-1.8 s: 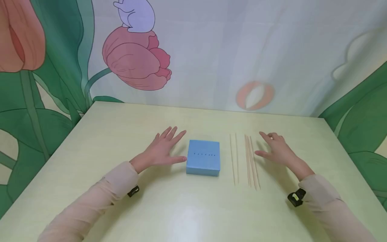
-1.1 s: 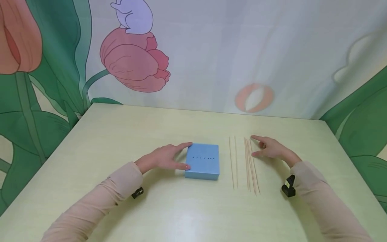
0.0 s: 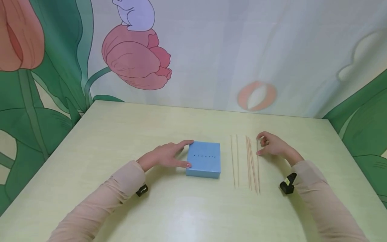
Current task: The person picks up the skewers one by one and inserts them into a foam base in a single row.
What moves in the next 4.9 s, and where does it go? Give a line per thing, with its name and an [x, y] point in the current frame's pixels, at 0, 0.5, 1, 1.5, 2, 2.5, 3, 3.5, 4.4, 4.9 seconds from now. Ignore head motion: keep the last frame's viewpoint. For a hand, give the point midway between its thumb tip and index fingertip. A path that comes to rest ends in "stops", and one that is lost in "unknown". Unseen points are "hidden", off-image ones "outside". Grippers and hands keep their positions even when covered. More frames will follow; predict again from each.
wooden skewer: [258, 166] [261, 163] [261, 156] [251, 148] [237, 135] [219, 127] [204, 131] [199, 132] [197, 136] [197, 136]
right hand: [252, 144] [258, 137] [258, 132] [250, 128] [236, 123] [217, 121] [203, 122] [197, 123] [207, 132] [233, 136]

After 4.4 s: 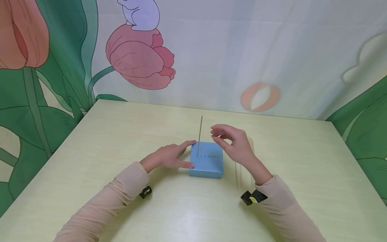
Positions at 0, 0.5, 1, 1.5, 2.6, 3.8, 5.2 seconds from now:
wooden skewer: [255, 167] [255, 167] [255, 167] [255, 167] [257, 168] [260, 160] [244, 135]
right hand: [211, 133] [236, 137] [246, 140] [247, 143] [249, 147] [255, 137] [238, 133]

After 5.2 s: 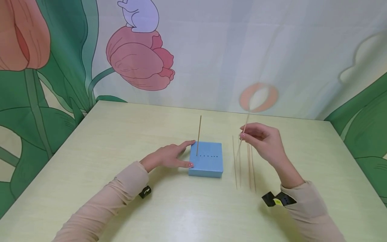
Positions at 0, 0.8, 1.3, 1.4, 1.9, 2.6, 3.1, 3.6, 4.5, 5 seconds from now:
wooden skewer: [243, 134] [219, 126] [209, 128] [207, 131] [203, 136] stops
right hand: [237, 132] [214, 125] [205, 126] [204, 127] [200, 132] [205, 137] [227, 139] [237, 141] [246, 146] [246, 147]

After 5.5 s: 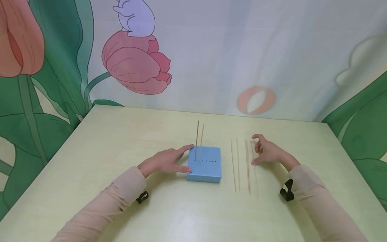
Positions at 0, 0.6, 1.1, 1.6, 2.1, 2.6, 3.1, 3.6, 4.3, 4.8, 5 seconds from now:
wooden skewer: [255, 168] [259, 147] [252, 139] [239, 136] [218, 132] [208, 138] [205, 141] stops
right hand: [247, 147] [252, 137] [246, 135] [234, 132] [214, 134] [205, 138] [201, 142] [216, 143] [237, 147] [242, 146] [243, 145]

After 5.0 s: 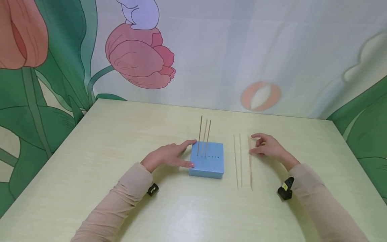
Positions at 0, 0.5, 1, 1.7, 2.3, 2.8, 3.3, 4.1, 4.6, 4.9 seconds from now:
wooden skewer: [251, 163] [252, 162] [252, 163] [254, 164] [255, 166] [255, 168] [255, 166] [257, 166] [259, 165] [262, 160]
right hand: [246, 142] [246, 141] [245, 142] [247, 143] [248, 145] [247, 145] [247, 143] [249, 145] [252, 143] [255, 137]

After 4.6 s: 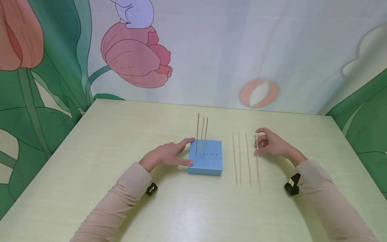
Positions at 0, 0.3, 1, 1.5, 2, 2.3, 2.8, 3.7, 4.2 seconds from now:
wooden skewer: [258, 162] [260, 158] [257, 144] [251, 133] [236, 131] [229, 124] [217, 128] [210, 137] [210, 137]
right hand: [250, 140] [253, 135] [251, 129] [245, 126] [233, 123] [225, 122] [214, 124] [206, 132] [211, 136]

